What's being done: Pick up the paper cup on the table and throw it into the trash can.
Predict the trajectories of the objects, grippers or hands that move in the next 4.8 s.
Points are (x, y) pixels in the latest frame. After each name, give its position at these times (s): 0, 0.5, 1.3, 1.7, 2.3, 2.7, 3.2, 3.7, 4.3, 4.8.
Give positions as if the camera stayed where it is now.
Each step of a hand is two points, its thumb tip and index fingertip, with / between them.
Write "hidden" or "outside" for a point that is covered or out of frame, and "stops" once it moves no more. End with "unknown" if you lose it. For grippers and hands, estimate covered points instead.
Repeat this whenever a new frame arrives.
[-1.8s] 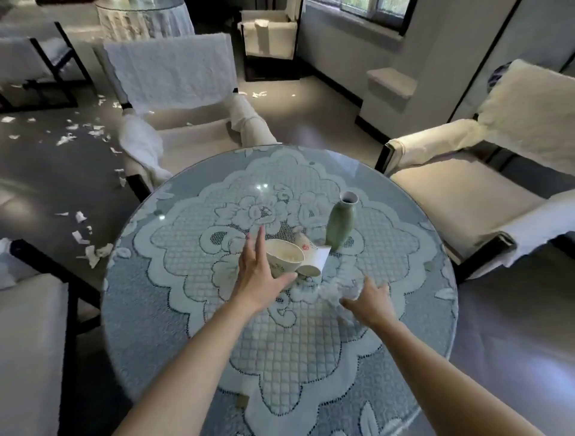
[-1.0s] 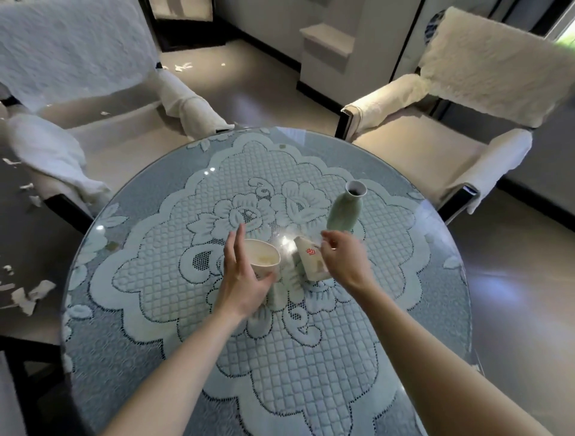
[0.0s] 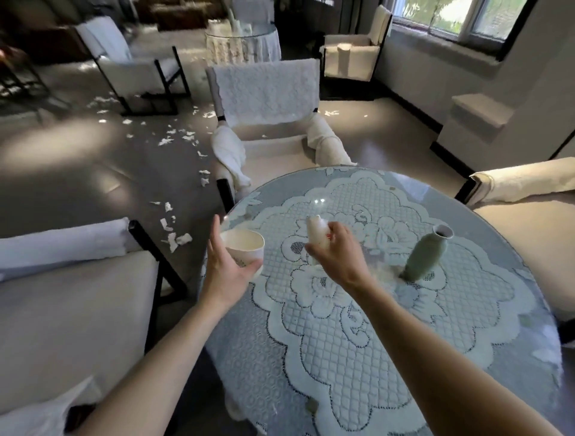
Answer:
white paper cup: (244, 246) (140, 214) (65, 108) (122, 49) (172, 20) (221, 11) (260, 1) outside outside outside
crushed white paper cup with red logo: (317, 231) (213, 191) (115, 106) (156, 53) (196, 25) (237, 13) outside outside outside outside
left hand: (262, 261)/(215, 215) (159, 220)/(99, 191) (75, 112)/(45, 95) (130, 53)/(108, 40) (176, 21)/(169, 14) (224, 13)/(221, 6) (262, 1)/outside outside outside outside
right hand: (304, 242)/(322, 224) (190, 199)/(209, 179) (98, 101)/(111, 96) (145, 50)/(152, 45) (187, 23)/(194, 20) (230, 11)/(235, 10) outside outside outside outside

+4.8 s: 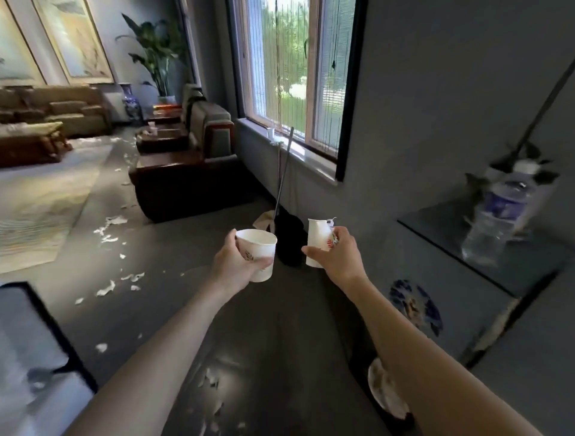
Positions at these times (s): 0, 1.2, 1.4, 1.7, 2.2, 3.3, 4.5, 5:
white paper cup: (257, 251) (279, 195) (283, 211) hidden hidden hidden hidden hidden
crushed white paper cup with red logo: (319, 240) (291, 199) (292, 214) hidden hidden hidden hidden hidden
left hand: (271, 258)/(234, 227) (282, 196)/(279, 192) (285, 212)/(282, 209) (285, 216)/(285, 212) (295, 171)/(303, 168) (283, 212)/(290, 210) (254, 277)/(274, 279) unknown
right hand: (302, 246)/(327, 228) (286, 196)/(294, 199) (288, 211)/(296, 217) (289, 216)/(298, 222) (298, 178)/(297, 181) (293, 218)/(297, 221) (204, 303)/(170, 338) unknown

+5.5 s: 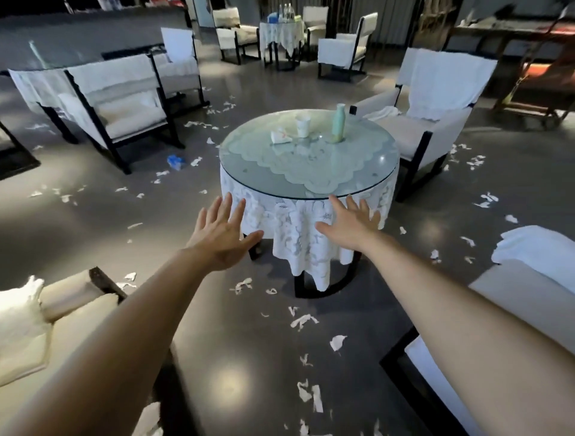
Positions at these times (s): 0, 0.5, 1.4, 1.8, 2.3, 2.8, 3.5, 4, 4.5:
squashed white paper cup with red logo: (280, 137) (280, 137) (280, 137) (274, 123) (267, 113) (286, 114) (296, 115) (326, 165) outside
white paper cup: (303, 126) (303, 126) (303, 126) (303, 126) (303, 126) (303, 126) (309, 124) (330, 203) outside
left hand: (260, 228)/(241, 194) (243, 146)/(238, 126) (282, 134)/(283, 119) (274, 126)/(276, 110) (268, 118)/(263, 99) (286, 120)/(285, 102) (293, 121)/(296, 102) (316, 176)/(339, 150) outside/(428, 423)
right hand: (316, 222)/(331, 190) (276, 153)/(293, 138) (289, 123)/(305, 116) (285, 111)/(291, 110) (283, 116)/(283, 118) (307, 115)/(311, 117) (302, 116)/(321, 119) (323, 184)/(349, 201) outside

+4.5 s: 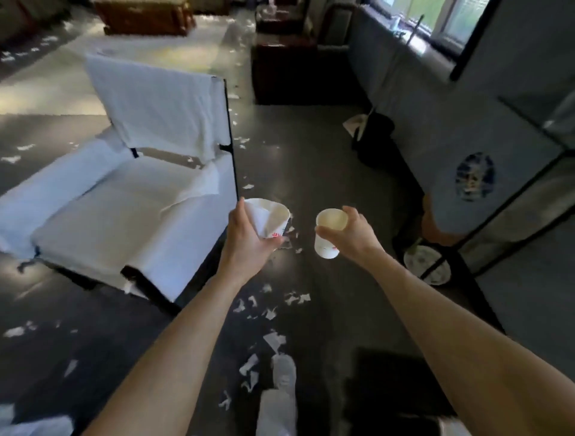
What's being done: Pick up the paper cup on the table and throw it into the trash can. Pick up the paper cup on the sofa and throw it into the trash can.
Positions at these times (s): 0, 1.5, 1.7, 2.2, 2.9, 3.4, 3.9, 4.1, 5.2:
squashed white paper cup with red logo: (268, 218) (388, 74) (386, 94) hidden hidden hidden hidden hidden hidden
white paper cup: (330, 231) (407, 84) (399, 101) hidden hidden hidden hidden hidden hidden
left hand: (283, 236)/(246, 202) (388, 76)/(384, 65) (386, 95)/(384, 86) (378, 94)/(377, 86) outside outside outside outside outside
right hand: (315, 227)/(342, 206) (403, 78)/(414, 80) (397, 96)/(404, 99) (386, 94)/(391, 99) outside outside outside outside outside

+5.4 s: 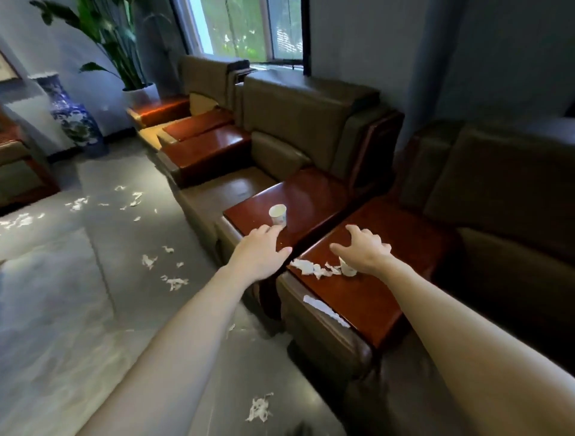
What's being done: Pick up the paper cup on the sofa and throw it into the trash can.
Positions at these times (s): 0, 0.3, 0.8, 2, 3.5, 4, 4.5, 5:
white paper cup with printed logo: (347, 267) (347, 267) (347, 267) (346, 264) (320, 234) (369, 267) outside hidden
white paper cup with printed logo: (279, 215) (279, 215) (279, 215) (279, 215) (289, 211) (348, 229) outside hidden
crumpled white tissue scraps: (312, 268) (312, 268) (312, 268) (318, 248) (280, 203) (339, 213) outside hidden
left hand: (290, 242)/(280, 220) (303, 255)/(302, 234) (316, 303)/(319, 293) (329, 253)/(330, 254) (293, 216)/(289, 203) (347, 242)/(353, 215) outside unknown
right hand: (330, 241)/(346, 224) (327, 269)/(344, 256) (339, 272)/(353, 264) (346, 255)/(366, 247) (328, 227)/(327, 230) (385, 262)/(379, 264) outside unknown

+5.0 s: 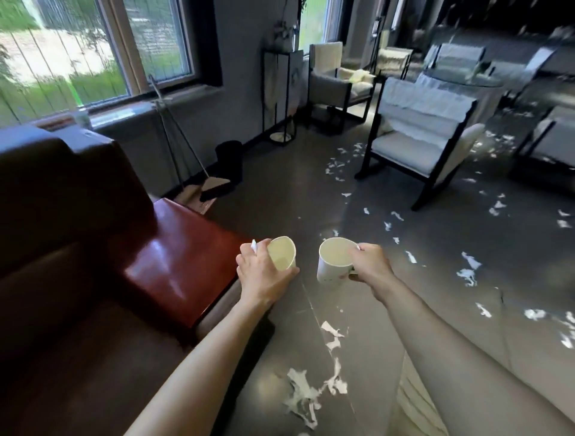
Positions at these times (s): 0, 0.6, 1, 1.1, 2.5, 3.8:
white paper cup with printed logo: (336, 260) (348, 141) (302, 107) (291, 105) (233, 112) hidden
white paper cup with printed logo: (281, 253) (322, 134) (290, 103) (279, 100) (220, 120) hidden
crumpled white tissue scraps: (254, 245) (306, 130) (277, 103) (267, 99) (212, 119) hidden
left hand: (295, 263)/(267, 238) (330, 141)/(311, 128) (297, 106)/(281, 100) (286, 102)/(270, 97) (223, 117)/(213, 120) (209, 87)/(197, 78)
right hand: (352, 252)/(342, 258) (356, 133)/(352, 139) (306, 102)/(304, 105) (293, 99)/(292, 102) (230, 111)/(232, 113) (210, 79)/(209, 81)

